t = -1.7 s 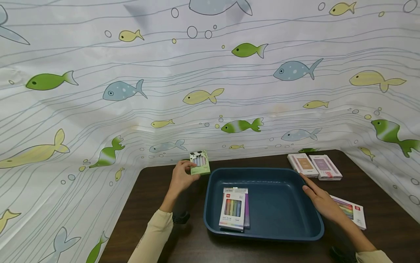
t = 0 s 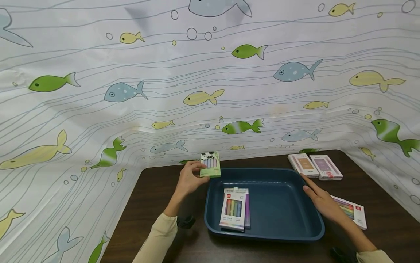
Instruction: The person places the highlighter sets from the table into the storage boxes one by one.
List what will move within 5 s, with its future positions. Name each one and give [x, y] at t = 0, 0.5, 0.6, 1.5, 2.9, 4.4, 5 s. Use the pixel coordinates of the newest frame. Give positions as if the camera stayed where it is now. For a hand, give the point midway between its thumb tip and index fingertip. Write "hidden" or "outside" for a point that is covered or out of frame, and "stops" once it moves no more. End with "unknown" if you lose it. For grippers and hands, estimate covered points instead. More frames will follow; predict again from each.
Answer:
green cow-print highlighter box: [210, 164] [215, 165] [217, 166] [225, 169] [233, 181] [233, 190] [233, 189]
left hand: [204, 174] [209, 175] [210, 176] [220, 178] [226, 192] [220, 186] [211, 179]

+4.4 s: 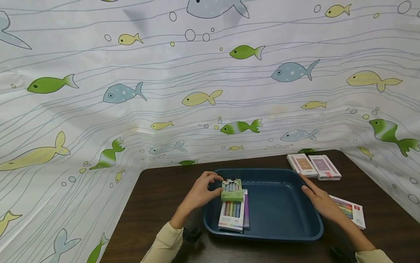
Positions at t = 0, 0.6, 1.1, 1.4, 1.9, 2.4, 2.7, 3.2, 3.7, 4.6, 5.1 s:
left hand: [219, 186] [210, 180] [207, 179] stops

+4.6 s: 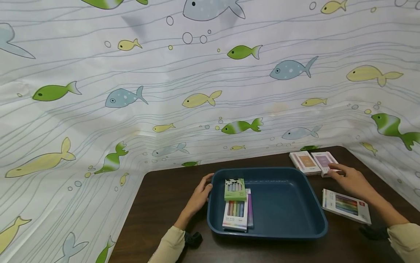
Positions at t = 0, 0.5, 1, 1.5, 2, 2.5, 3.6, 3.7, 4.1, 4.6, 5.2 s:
right hand: [329, 169] [338, 168] [343, 166] [338, 172] [337, 173] [336, 169] [342, 166] [343, 166] [345, 166] [344, 166] [337, 164]

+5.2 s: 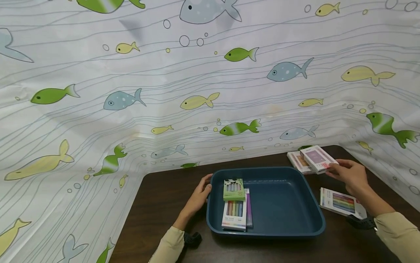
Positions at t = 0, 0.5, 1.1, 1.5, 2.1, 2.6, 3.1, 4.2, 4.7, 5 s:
white and purple highlighter box: [319, 159] [314, 163] [312, 162] [310, 162] [306, 164] [302, 166] [296, 168] [285, 175] [281, 185] [278, 192]
right hand: [333, 163] [329, 166] [327, 165] [325, 165] [321, 167] [317, 169] [311, 170] [301, 175] [294, 181] [292, 185]

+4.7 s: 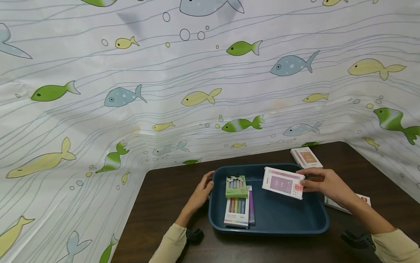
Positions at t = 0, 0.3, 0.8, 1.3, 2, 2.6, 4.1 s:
white and purple highlighter box: [283, 183] [281, 190] [281, 198] [283, 201] stops
right hand: [298, 179] [295, 182] [292, 188] [294, 182] [306, 173] [312, 176] [321, 164]

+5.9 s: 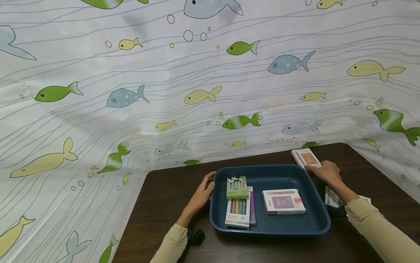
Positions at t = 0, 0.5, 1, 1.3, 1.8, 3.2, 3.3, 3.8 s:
right hand: [314, 169] [312, 167] [313, 163] [313, 163] [314, 162] [316, 155] stops

